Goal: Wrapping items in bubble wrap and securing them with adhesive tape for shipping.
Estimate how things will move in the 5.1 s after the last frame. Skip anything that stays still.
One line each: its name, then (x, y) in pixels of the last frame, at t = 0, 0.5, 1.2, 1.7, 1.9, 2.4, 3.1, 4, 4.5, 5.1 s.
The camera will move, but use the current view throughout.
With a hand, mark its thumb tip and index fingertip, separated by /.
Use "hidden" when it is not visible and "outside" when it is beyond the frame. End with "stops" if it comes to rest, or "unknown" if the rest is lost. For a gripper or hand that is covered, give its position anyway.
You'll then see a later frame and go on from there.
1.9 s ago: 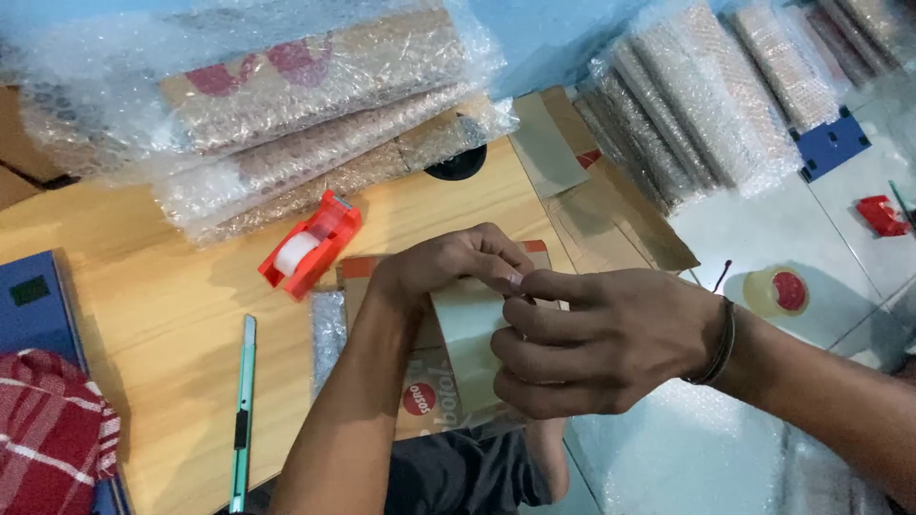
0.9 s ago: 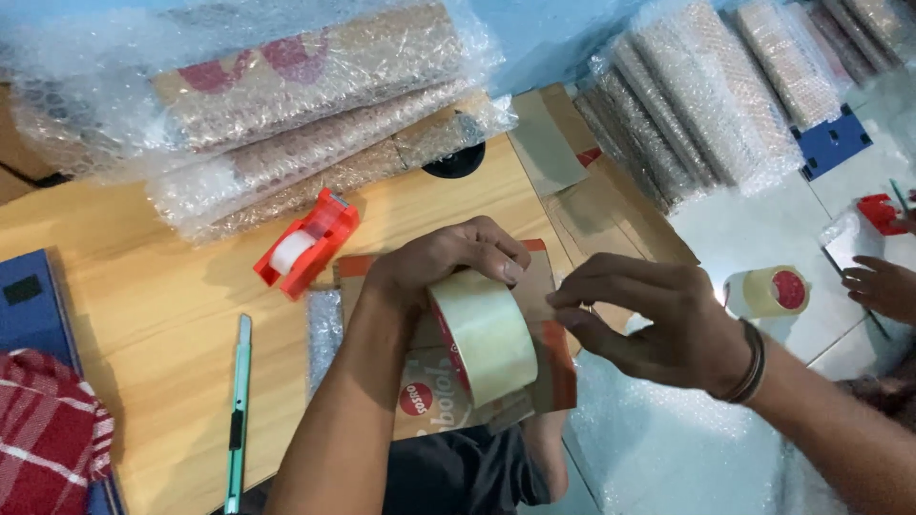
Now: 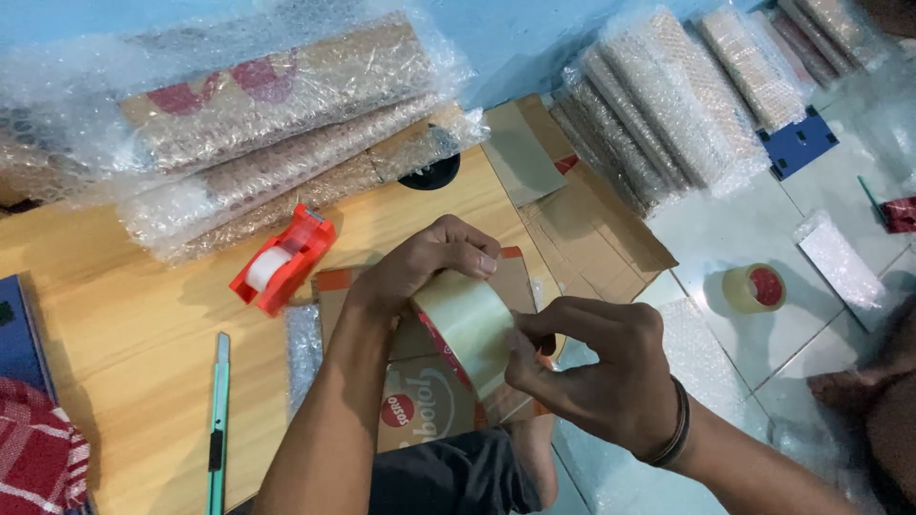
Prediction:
left hand: (478, 267)/(470, 279) (487, 267)/(480, 279) (486, 269)/(474, 285) (483, 270)/(472, 287) (484, 270)/(475, 286) (489, 265)/(471, 284) (488, 264)/(479, 284) (494, 260)/(474, 282) (490, 262)/(485, 281) (495, 270)/(490, 287)
right hand: (518, 355)/(523, 338) (515, 352)/(523, 348) (520, 342)/(530, 343) (519, 343)/(526, 334) (531, 336)/(533, 328) (527, 350)/(529, 329) (533, 336)/(535, 329) (531, 328)/(533, 316) (546, 290)/(539, 314) (540, 324)/(503, 339)

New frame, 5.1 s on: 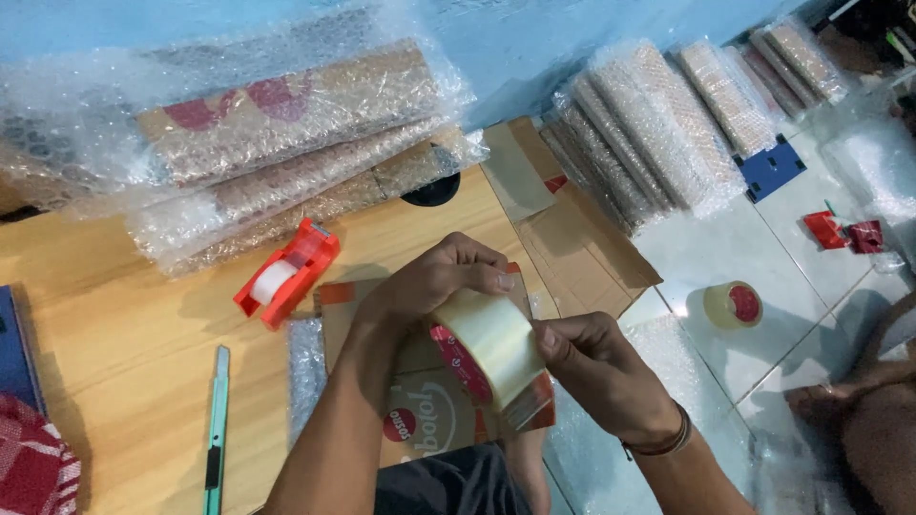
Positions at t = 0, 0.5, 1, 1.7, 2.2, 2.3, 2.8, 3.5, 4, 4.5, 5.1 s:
large clear packing tape roll with red core: (484, 348) (483, 343) (480, 331) (485, 318) (482, 319) (483, 319) (490, 321) (484, 328) (485, 330) (491, 334) (489, 339)
left hand: (498, 284)/(493, 301) (492, 277)/(474, 293) (476, 262)/(461, 279) (475, 251)/(462, 272) (475, 255)/(464, 275) (474, 254)/(465, 276) (479, 258)/(467, 276) (476, 264)/(465, 281) (468, 257)/(462, 280) (451, 250)/(474, 283) (437, 252)/(464, 288)
right hand: (543, 337)/(505, 351) (545, 350)/(546, 337) (585, 380)/(574, 379) (623, 370)/(591, 374) (572, 343)/(566, 314) (566, 345)/(548, 306) (580, 358)/(571, 327) (576, 381)/(594, 352) (581, 390)/(603, 364) (590, 412)/(621, 392) (595, 434)/(639, 417)

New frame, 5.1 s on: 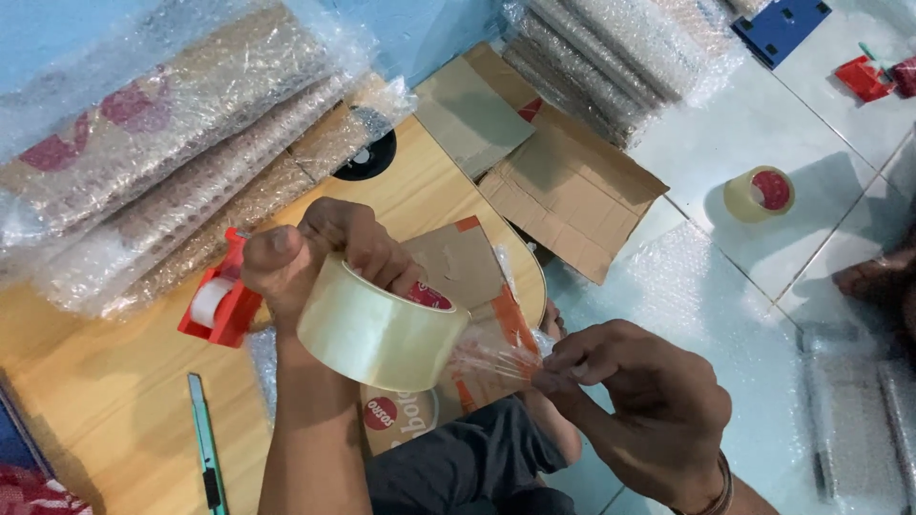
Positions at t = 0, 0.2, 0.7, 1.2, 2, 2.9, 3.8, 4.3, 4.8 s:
large clear packing tape roll with red core: (382, 325) (384, 319) (380, 287) (410, 304) (430, 243) (450, 266) (428, 254) (447, 273) (404, 242)
left hand: (288, 245)/(344, 274) (288, 237)/(344, 268) (260, 249)/(352, 238) (380, 322)/(364, 270) (390, 218)/(382, 225) (452, 307)/(404, 258) (398, 264)/(377, 242) (431, 287)/(388, 255) (273, 222)/(358, 173)
right hand: (551, 394)/(586, 372) (556, 392)/(586, 370) (574, 331)/(596, 287) (598, 299)/(621, 239) (613, 209)/(576, 164) (572, 226)/(631, 142) (591, 329)/(626, 309) (478, 362)/(459, 314) (475, 365)/(460, 299)

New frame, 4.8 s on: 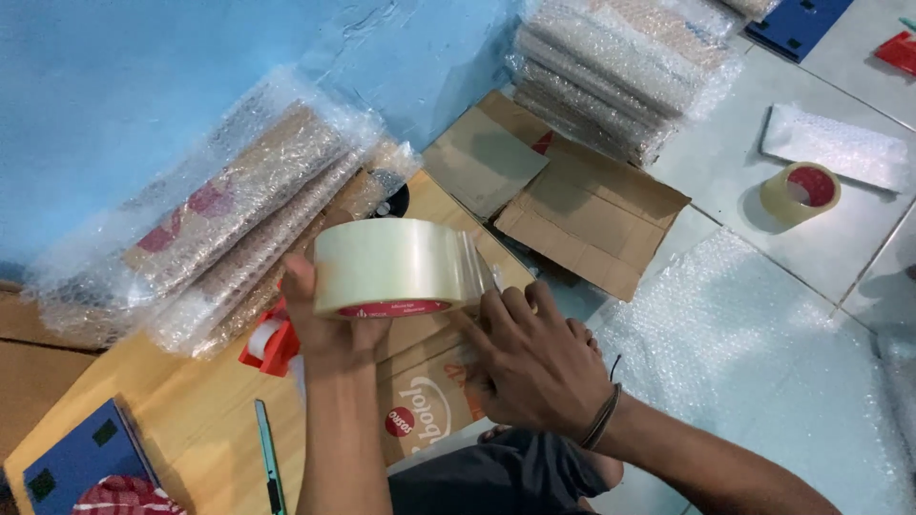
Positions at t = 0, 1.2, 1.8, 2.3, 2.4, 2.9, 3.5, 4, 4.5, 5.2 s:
large clear packing tape roll with red core: (391, 267) (424, 313) (413, 345) (418, 345) (418, 345) (423, 345) (410, 347) (436, 326) (428, 335) (354, 368)
left hand: (289, 264)/(351, 220) (421, 363)/(444, 339) (386, 415)/(397, 422) (389, 415)/(409, 416) (387, 418)/(399, 421) (414, 412)/(418, 401) (416, 415)/(407, 399) (461, 402)/(420, 373) (420, 383)/(443, 302) (367, 394)/(376, 328)
right hand: (483, 370)/(464, 312) (480, 373)/(481, 340) (472, 379)/(495, 312) (473, 385)/(488, 289) (471, 380)/(494, 287) (482, 371)/(503, 287) (496, 300)/(509, 307) (487, 312)/(494, 297) (481, 314)/(495, 298) (477, 310)/(497, 310)

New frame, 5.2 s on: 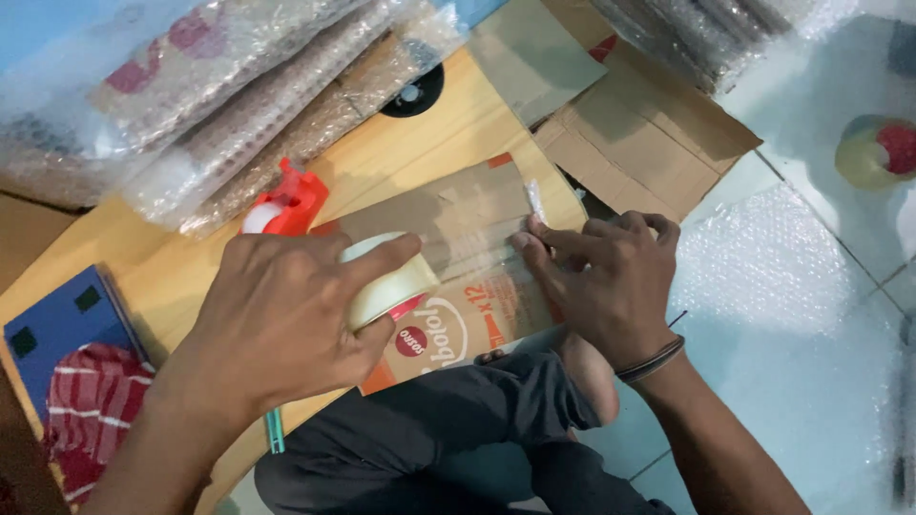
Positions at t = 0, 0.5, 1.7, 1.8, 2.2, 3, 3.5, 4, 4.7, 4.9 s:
large clear packing tape roll with red core: (375, 282) (335, 294) hidden hidden hidden (328, 326) (292, 324) (317, 315) (336, 318) (331, 315)
left hand: (386, 313)/(406, 240) (339, 325)/(366, 259) (343, 350)/(332, 336) (343, 354)/(332, 334) (335, 377)/(319, 343) (376, 375)/(358, 270) (336, 347)/(316, 303) (354, 332)/(337, 312) (367, 330)/(350, 294) (356, 328)/(350, 284)
right hand: (519, 241)/(540, 245) (520, 247)/(542, 237) (569, 259)/(534, 228) (596, 260)/(532, 224) (473, 249)/(531, 218) (401, 289)/(391, 216) (397, 296)/(398, 213) (413, 283)/(389, 212) (343, 227)/(356, 208) (352, 232)/(363, 208)

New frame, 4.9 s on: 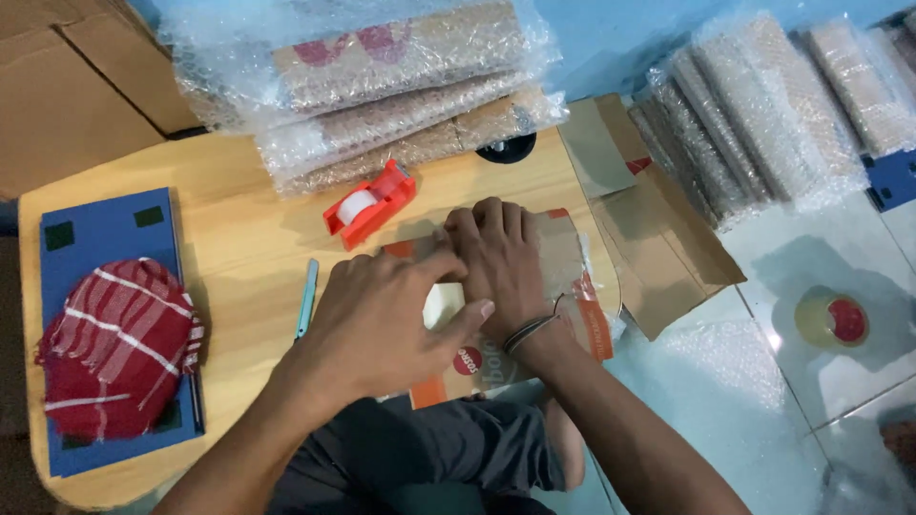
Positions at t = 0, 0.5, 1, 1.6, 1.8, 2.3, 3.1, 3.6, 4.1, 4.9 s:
large clear packing tape roll with red core: (441, 306) (392, 320) (417, 333) (434, 321) (427, 322) (413, 322) (406, 321) (391, 322) (392, 327) (396, 337)
left hand: (475, 320)/(452, 286) (406, 331)/(394, 316) (434, 344)/(416, 325) (455, 334)/(431, 321) (447, 333)/(428, 323) (442, 327)/(415, 319) (433, 328)/(403, 322) (385, 331)/(382, 266) (414, 330)/(413, 317) (391, 334)/(382, 314)
right hand: (441, 245)/(455, 228) (432, 236)/(454, 230) (439, 230)/(468, 234) (443, 218)/(464, 229) (442, 222)/(463, 231) (439, 227)/(463, 234) (437, 230)/(455, 237) (429, 234)/(444, 233) (461, 225)/(442, 219) (418, 226)/(437, 229)

